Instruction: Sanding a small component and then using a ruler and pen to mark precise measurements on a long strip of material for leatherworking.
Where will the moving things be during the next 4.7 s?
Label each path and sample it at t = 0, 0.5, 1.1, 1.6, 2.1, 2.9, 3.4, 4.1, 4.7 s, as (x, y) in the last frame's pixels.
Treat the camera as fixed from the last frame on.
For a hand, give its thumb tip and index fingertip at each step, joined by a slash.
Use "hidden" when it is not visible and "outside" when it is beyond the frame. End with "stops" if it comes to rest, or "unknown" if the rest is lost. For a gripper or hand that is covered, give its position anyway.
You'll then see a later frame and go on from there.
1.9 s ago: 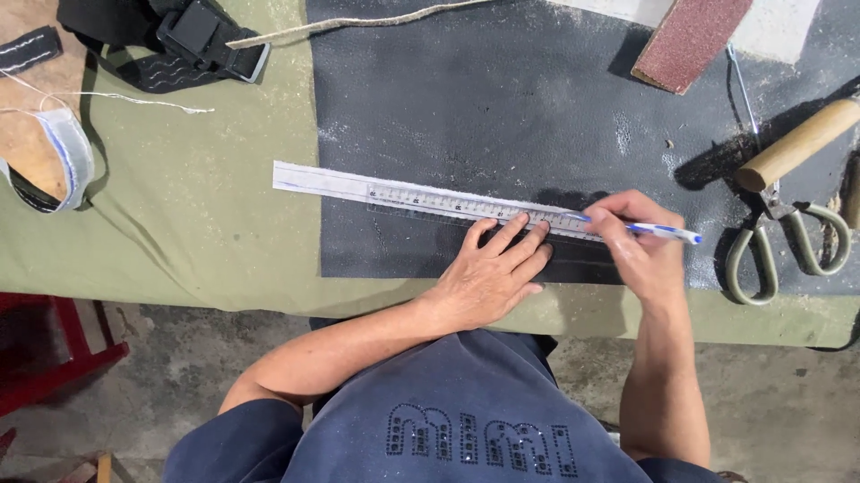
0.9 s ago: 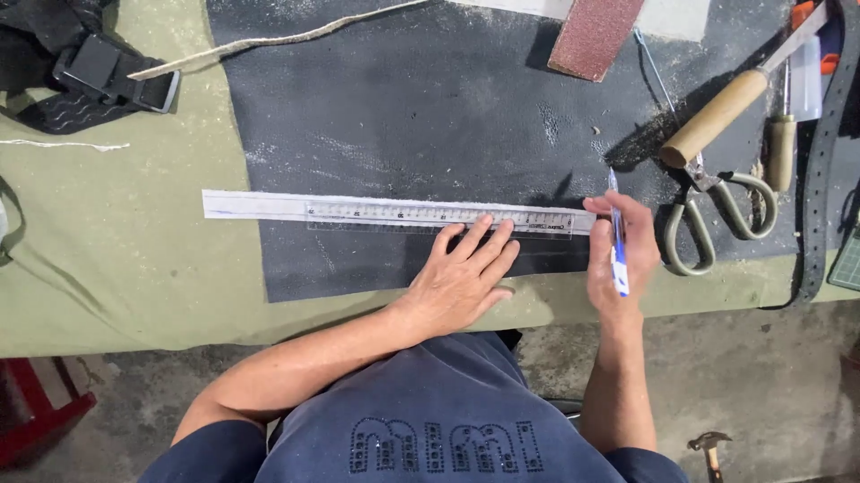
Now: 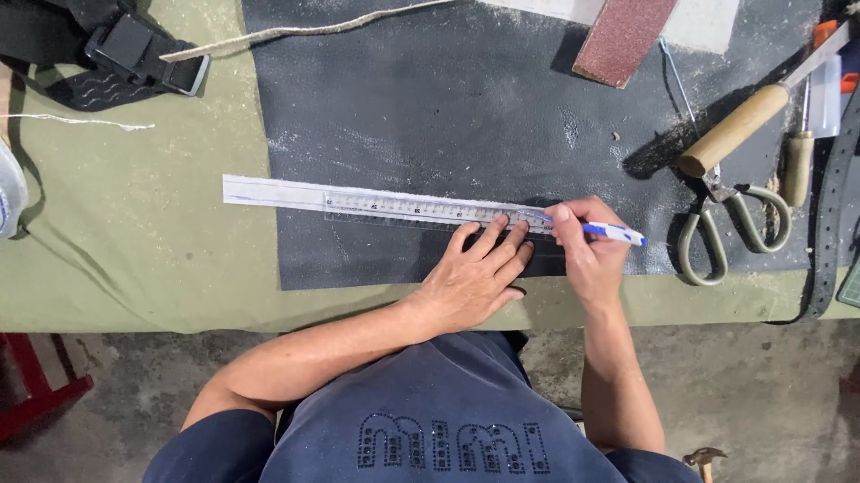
blue and white ballpoint pen: (589, 227) (603, 220) (631, 237) (631, 243) (627, 242) (630, 238) (637, 236) (641, 254) (660, 269)
clear plastic ruler: (454, 217) (453, 216) (455, 217) (454, 218) (454, 218) (454, 219) (455, 218) (456, 218) (502, 228)
left hand: (525, 295)/(530, 246) (523, 295)/(529, 246) (521, 296)/(530, 246) (521, 300)/(530, 248) (524, 302)/(530, 245) (523, 302)/(532, 247) (522, 301)/(533, 246) (349, 226)/(322, 194) (417, 242)/(399, 210)
right hand: (559, 205)/(550, 212) (569, 198)/(564, 210) (616, 222)/(604, 214) (620, 228)/(600, 222) (601, 220)/(594, 217) (597, 211)/(594, 217) (603, 211)/(602, 219) (628, 234)/(614, 230) (642, 248)/(639, 245)

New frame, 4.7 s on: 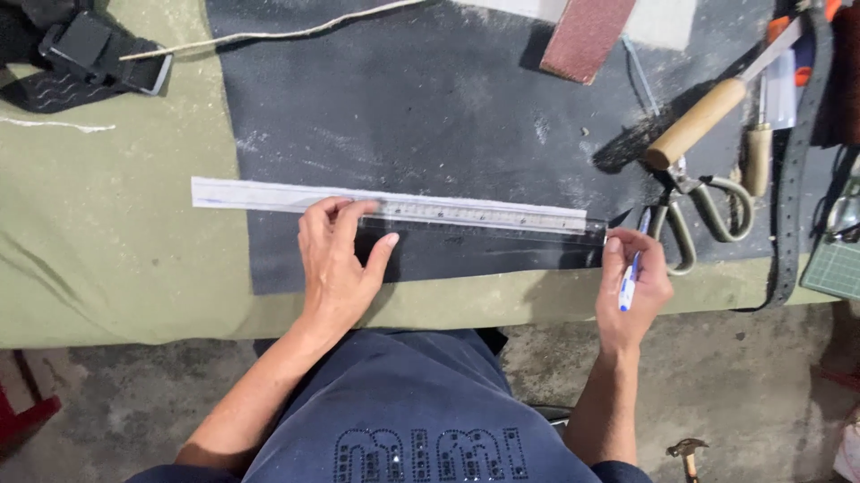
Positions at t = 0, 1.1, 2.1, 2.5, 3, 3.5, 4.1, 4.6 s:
blue and white ballpoint pen: (634, 260) (558, 218) (567, 213) (569, 209) (573, 205) (574, 203) (575, 203) (570, 189)
clear plastic ruler: (480, 224) (437, 200) (434, 195) (435, 189) stops
left hand: (395, 241)/(375, 208) (250, 153)/(252, 145) (409, 204)/(413, 194) (408, 197)/(424, 193) (409, 194)/(430, 195) (436, 224)/(443, 190) (426, 224)/(448, 190) (420, 227)/(446, 193)
right hand: (616, 241)/(613, 238) (519, 228)/(537, 202) (525, 219)/(541, 195) (527, 214)/(545, 195) (527, 208)/(546, 186) (528, 208)/(549, 186) (530, 205)/(550, 182) (550, 159)/(530, 177)

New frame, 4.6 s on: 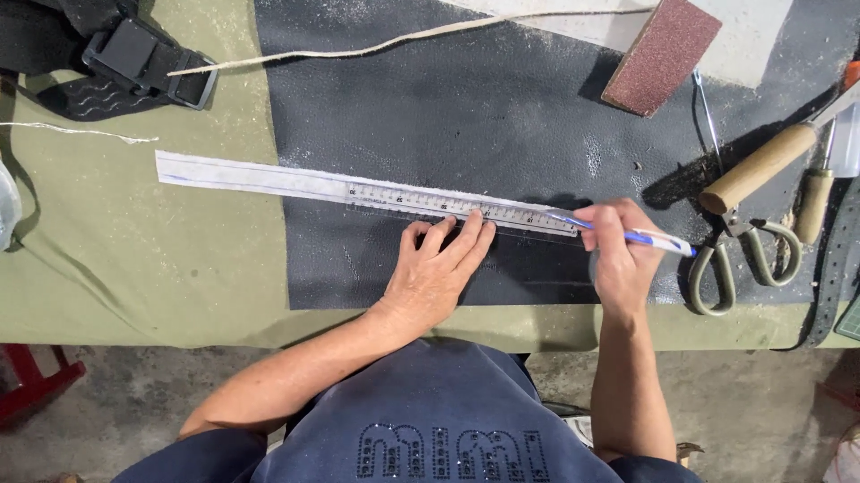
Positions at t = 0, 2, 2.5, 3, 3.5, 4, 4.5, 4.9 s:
blue and white ballpoint pen: (621, 233) (630, 265) (540, 230) (543, 220) (482, 291) (592, 230) (599, 240) (633, 254)
clear plastic ruler: (481, 219) (493, 215) (466, 208) (473, 205) (422, 285) (445, 286) (444, 275) (450, 283)
long white strip with blue lines: (370, 192) (370, 192) (370, 192) (370, 192) (370, 192) (383, 188) (383, 185) (421, 189)
left hand: (461, 258)/(491, 227) outside unknown
right hand: (604, 202)/(578, 214) (616, 243)/(611, 238) (501, 236)/(515, 213) (509, 230)/(520, 214) (467, 280)/(458, 283) (561, 229)/(574, 223) (562, 244)/(579, 231) (603, 249)/(613, 243)

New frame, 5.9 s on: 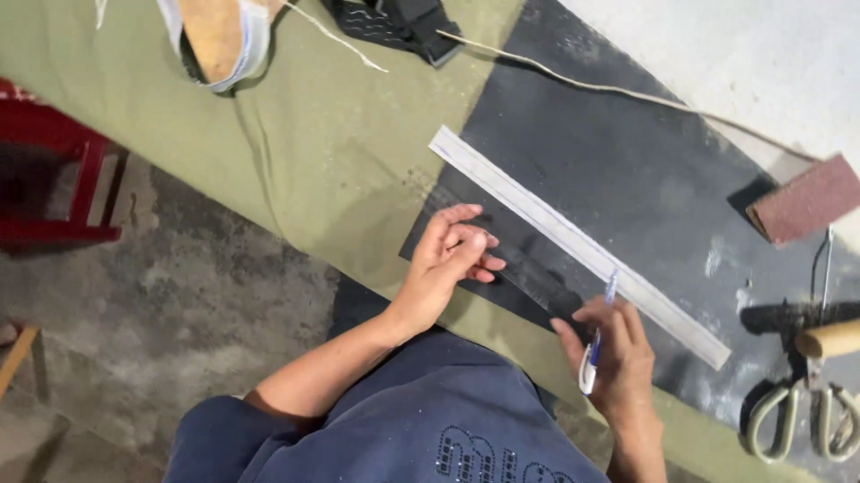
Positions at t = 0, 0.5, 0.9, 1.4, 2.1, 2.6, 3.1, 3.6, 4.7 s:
blue and white ballpoint pen: (599, 331) (627, 258) (574, 165) (516, 154) (499, 159) (496, 160) (487, 153) (539, 169) (522, 170)
clear plastic ruler: (494, 248) (514, 220) (517, 222) (517, 223) (512, 221) (515, 225) (514, 224) (518, 228) (525, 229)
left hand: (475, 238)/(477, 212) (473, 189)/(468, 194) (475, 189)/(472, 193) (476, 192)/(475, 193) (473, 191)/(475, 194) (472, 194)/(475, 198) (473, 195)/(475, 197) (475, 197)/(476, 199) (481, 194)/(480, 198)
right hand: (559, 325)/(584, 314) (606, 252)/(587, 232) (544, 148)/(530, 146) (484, 149)/(490, 144) (471, 153)/(473, 146) (467, 152)/(466, 149) (461, 149)/(461, 149) (507, 160)/(509, 160) (492, 163)/(492, 160)

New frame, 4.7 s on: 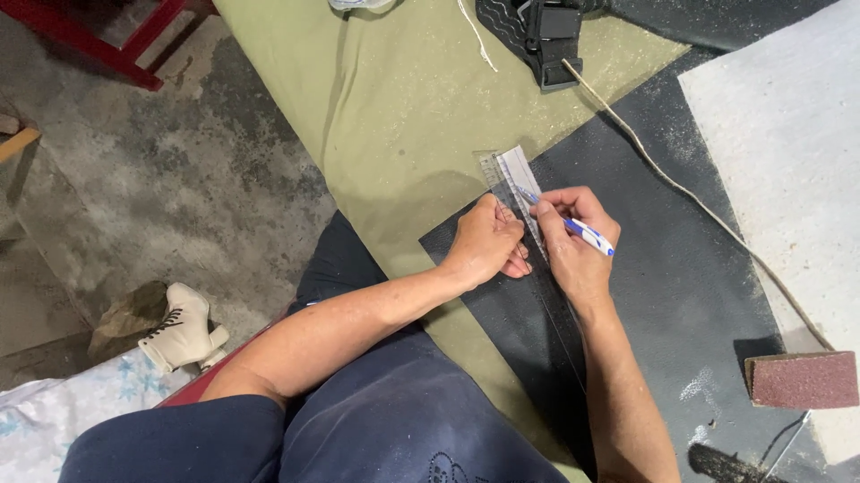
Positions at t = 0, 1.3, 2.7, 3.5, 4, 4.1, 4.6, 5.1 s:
blue and white ballpoint pen: (566, 221) (583, 255) (584, 274) (601, 387) (599, 405) (598, 404) (605, 399) (624, 384)
clear plastic ruler: (542, 275) (540, 268) (557, 298) (562, 317) (576, 334) (578, 334) (577, 327) (588, 330)
left hand: (518, 223)/(516, 226) (518, 226)/(515, 228) (536, 254)/(532, 256) (545, 279)/(536, 281) (538, 286)/(543, 282) (542, 283)/(553, 273) (540, 275)/(541, 266) (545, 310)/(553, 286)
right hand: (543, 201)/(544, 198) (554, 228)/(552, 231) (563, 252)/(562, 249) (576, 364)/(586, 354) (574, 380)/(586, 379) (574, 379)/(586, 377) (583, 372)/(593, 370) (626, 355)/(607, 328)

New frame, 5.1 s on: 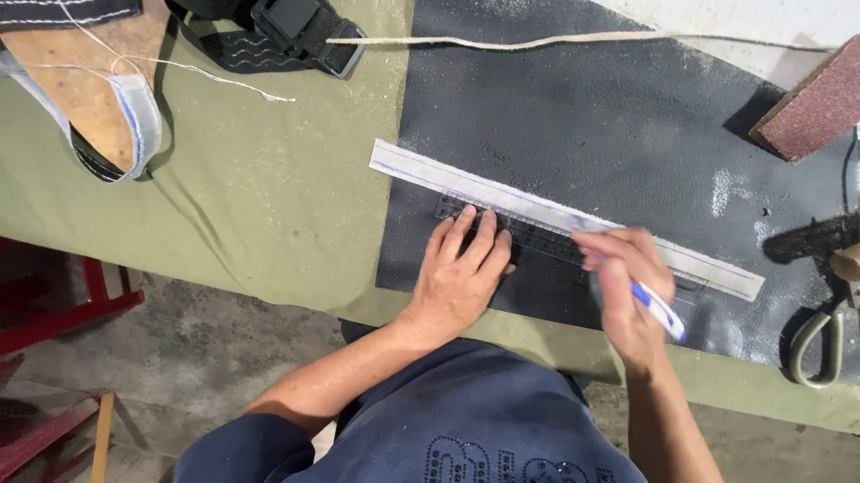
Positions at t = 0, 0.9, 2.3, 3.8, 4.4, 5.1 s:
blue and white ballpoint pen: (632, 282) (609, 254) (697, 290) (750, 310) (739, 325) (762, 335)
clear plastic ruler: (568, 251) (566, 247) (573, 246) (578, 248) (595, 263) (619, 266)
left hand: (516, 265)/(508, 236) (521, 274)/(511, 235) (575, 303)/(583, 261) (580, 299)/(588, 268) (545, 258)/(563, 235) (590, 262)/(603, 262)
right hand: (612, 256)/(582, 238) (576, 229)/(576, 233) (661, 264)/(663, 270) (708, 278)/(708, 283) (703, 300)/(724, 304) (729, 307)/(744, 313)

